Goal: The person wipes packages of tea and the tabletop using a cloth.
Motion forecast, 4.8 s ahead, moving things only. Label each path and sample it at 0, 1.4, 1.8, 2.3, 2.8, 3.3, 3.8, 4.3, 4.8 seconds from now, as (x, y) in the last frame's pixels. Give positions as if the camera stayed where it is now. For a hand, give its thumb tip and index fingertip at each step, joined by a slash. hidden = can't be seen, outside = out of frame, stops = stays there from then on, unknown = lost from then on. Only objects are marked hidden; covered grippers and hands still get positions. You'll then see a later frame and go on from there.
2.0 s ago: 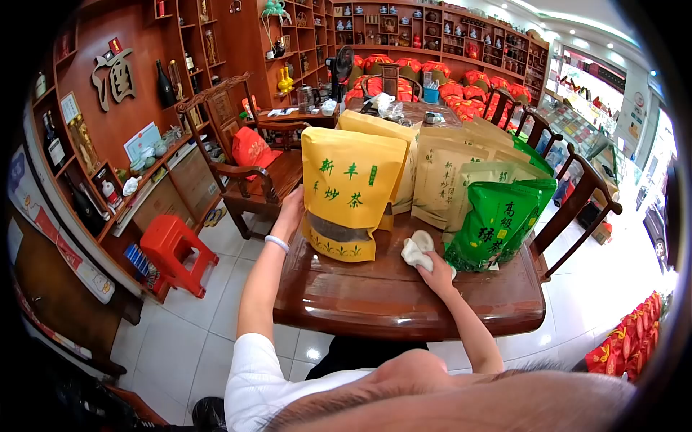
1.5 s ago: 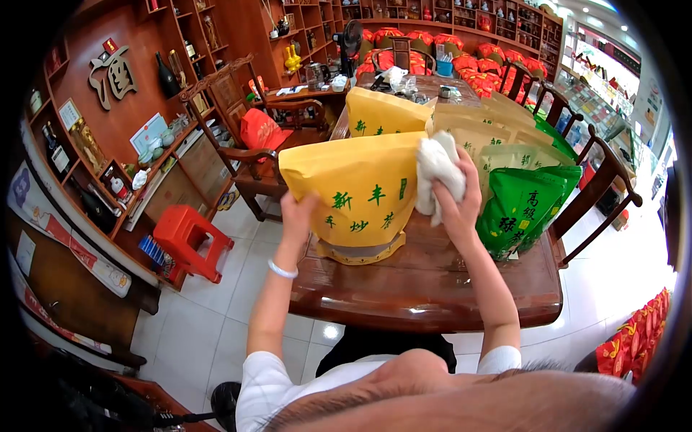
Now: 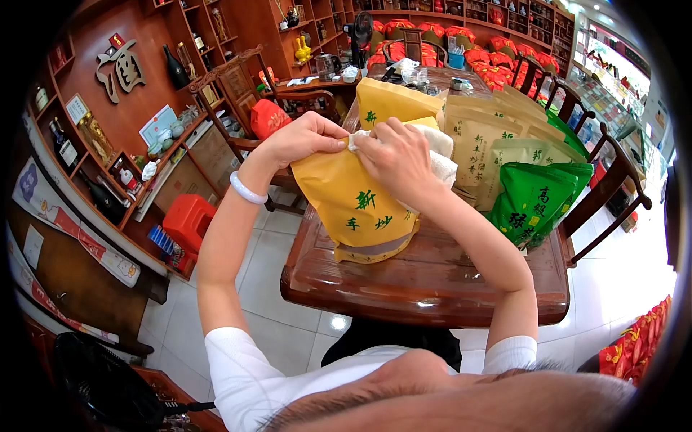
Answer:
white cloth: (436, 154) (407, 186) (403, 182) (420, 182) (436, 177) (431, 228) (409, 248) (399, 255) (421, 244)
yellow tea pouch: (360, 201) (357, 198) (361, 199) (369, 187) (380, 186) (392, 174) (396, 174) stops
left hand: (346, 146)/(354, 144) (359, 149)/(371, 147) (360, 151)/(374, 148) (353, 122)/(364, 130) (339, 188)/(346, 179) (348, 168)/(359, 160) (345, 170)/(360, 172) stops
right hand: (368, 144)/(365, 142) (374, 144)/(376, 138) (381, 139)/(389, 142) (417, 145)/(420, 138) (443, 149)/(448, 135) (434, 213)/(437, 204) (370, 256)/(366, 249) (414, 241)/(416, 234) (431, 229)/(432, 219)

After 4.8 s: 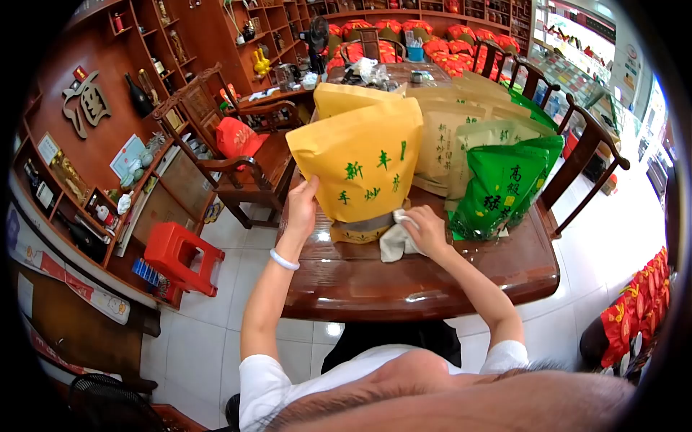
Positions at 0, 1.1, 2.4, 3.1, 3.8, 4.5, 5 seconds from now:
white cloth: (398, 241) (384, 173) (385, 171) (384, 176) (375, 174) (378, 196) (390, 234)
yellow tea pouch: (360, 171) (351, 178) (348, 180) (351, 179) (351, 176) (371, 160) (323, 172)
left hand: (314, 177)/(325, 173) (337, 117)/(339, 120) (336, 117)/(337, 119) (339, 115)/(340, 115) (296, 138)/(319, 134) (312, 151)/(321, 146) (240, 168)/(248, 160)
right hand: (406, 224)/(405, 214) (353, 120)/(356, 119) (351, 119)/(357, 119) (348, 125)/(355, 129) (359, 149)/(369, 132) (386, 185)/(397, 170) (398, 237)/(406, 222)

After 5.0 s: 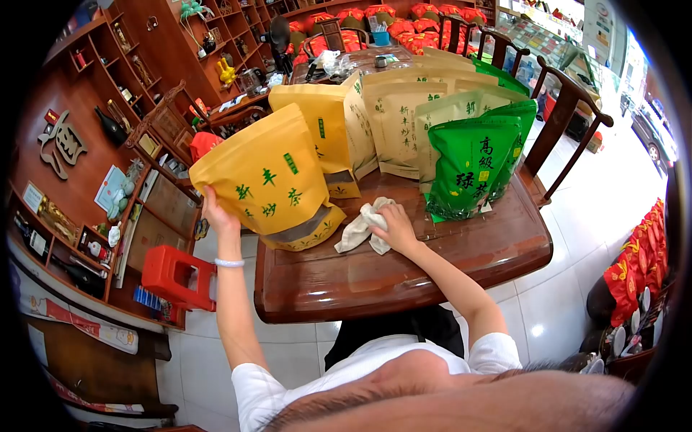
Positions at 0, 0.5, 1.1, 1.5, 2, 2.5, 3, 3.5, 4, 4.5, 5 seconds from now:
white cloth: (364, 227) (353, 198) (370, 203) (418, 234) (422, 232) (340, 181) (400, 150) (376, 236) (384, 238) (344, 144) (379, 246)
yellow tea pouch: (270, 181) (255, 186) (244, 188) stops
yellow tea pouch: (327, 130) (327, 130) (333, 145) (372, 171) (371, 184) (397, 181) (348, 193) (361, 172) (358, 172) (367, 191) (355, 168)
left hand: (205, 186)/(213, 177) (199, 200)/(209, 189) (273, 248)/(274, 248) (323, 199)/(315, 182) (308, 168)/(318, 162) (291, 168)/(303, 152) (304, 168)/(306, 156) (305, 170)/(309, 160) (301, 172)/(310, 159) (295, 172)/(311, 162) (291, 169)/(303, 157)
right hand: (373, 228)/(379, 212) (350, 171)/(363, 153) (374, 167)/(377, 168) (427, 200)/(428, 197) (445, 196)/(449, 196) (288, 187)/(288, 159) (418, 123)/(430, 110) (380, 241)/(370, 233) (399, 241)/(395, 220) (359, 115)/(350, 83) (399, 239)/(388, 232)

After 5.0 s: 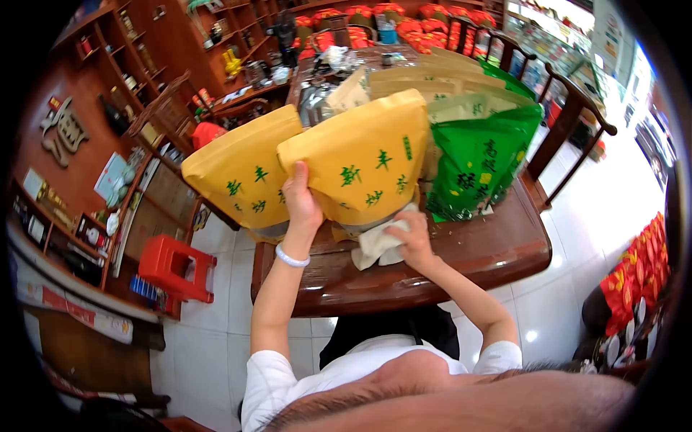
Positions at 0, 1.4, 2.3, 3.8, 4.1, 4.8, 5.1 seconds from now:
white cloth: (379, 244) (400, 238) (418, 243) (379, 226) (396, 250) (448, 162) (474, 182)
yellow tea pouch: (244, 178) (253, 182) (222, 183) (270, 101) stops
yellow tea pouch: (360, 164) (351, 166) (372, 163) (293, 155) stops
green tea pouch: (476, 164) (476, 164) (476, 164) (476, 164) (476, 164) (465, 177) (425, 171)
left hand: (294, 163)/(307, 151) (251, 227)/(250, 221) (200, 213)/(205, 208) (341, 211)/(335, 202) (434, 154)/(426, 135) (416, 158)/(424, 157) (370, 151)/(378, 144)
right hand: (400, 238)/(389, 230) (398, 215)/(404, 195) (433, 218)/(429, 211) (393, 231)/(396, 215) (410, 256)/(414, 248) (458, 171)/(470, 153) (485, 177)/(491, 170)

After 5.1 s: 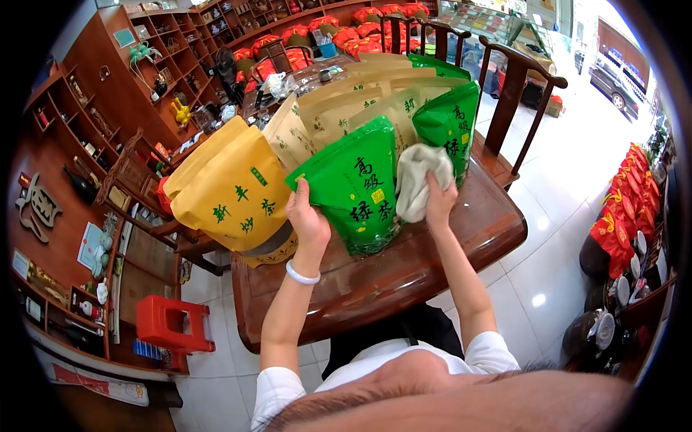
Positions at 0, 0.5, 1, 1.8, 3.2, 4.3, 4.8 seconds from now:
white cloth: (419, 179) (397, 208) (359, 181) (384, 175) (413, 186) (355, 248) (388, 178)
left hand: (300, 181)/(309, 171) (306, 177)/(317, 170) (333, 202)/(336, 192) (321, 194)/(327, 186) (312, 187)/(324, 182) (305, 188)/(323, 181) (310, 180)/(328, 174)
right hand: (429, 171)/(435, 162) (394, 224)/(395, 207) (365, 210)/(352, 189) (382, 189)/(383, 162) (405, 198)/(410, 181) (360, 250)/(349, 242) (390, 184)/(395, 158)

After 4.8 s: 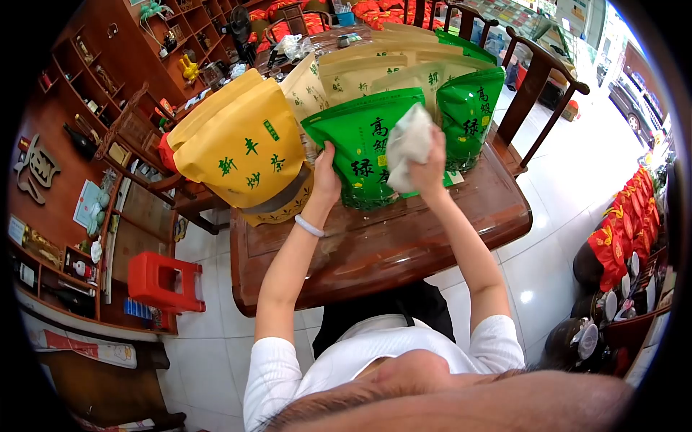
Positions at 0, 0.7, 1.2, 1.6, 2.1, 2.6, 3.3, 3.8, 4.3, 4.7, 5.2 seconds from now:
white cloth: (408, 146) (412, 171) (428, 177) (404, 190) (219, 183) (260, 136) (290, 170) (317, 220) (322, 232) stops
yellow tea pouch: (214, 105) (214, 105) (214, 105) (214, 105) (214, 105) (214, 105) (214, 105) (214, 105) (214, 105) (214, 105) (231, 147)
yellow tea pouch: (245, 153) (245, 153) (245, 153) (247, 161) (241, 162) (238, 173) (251, 163) (255, 158) (283, 147) (305, 135) (305, 135)
green tea pouch: (364, 148) (362, 147) (394, 145) stops
left hand: (327, 139)/(345, 135) (320, 141)/(337, 134) (295, 179)/(291, 170) (218, 192)/(221, 184) (199, 181)/(200, 170) (197, 176)/(202, 164) (207, 185)/(216, 171) (234, 190)/(238, 180) (254, 181)/(262, 174) (265, 165)/(262, 156) (177, 141)/(183, 135)
right hand: (408, 153)/(417, 127) (402, 158)/(402, 153) (431, 163)/(432, 152) (405, 174)/(411, 152) (214, 185)/(190, 167) (252, 118)/(239, 99) (299, 161)/(282, 145) (326, 212)/(312, 196) (332, 224)/(316, 209) (333, 226)/(315, 211) (328, 236)/(312, 215)

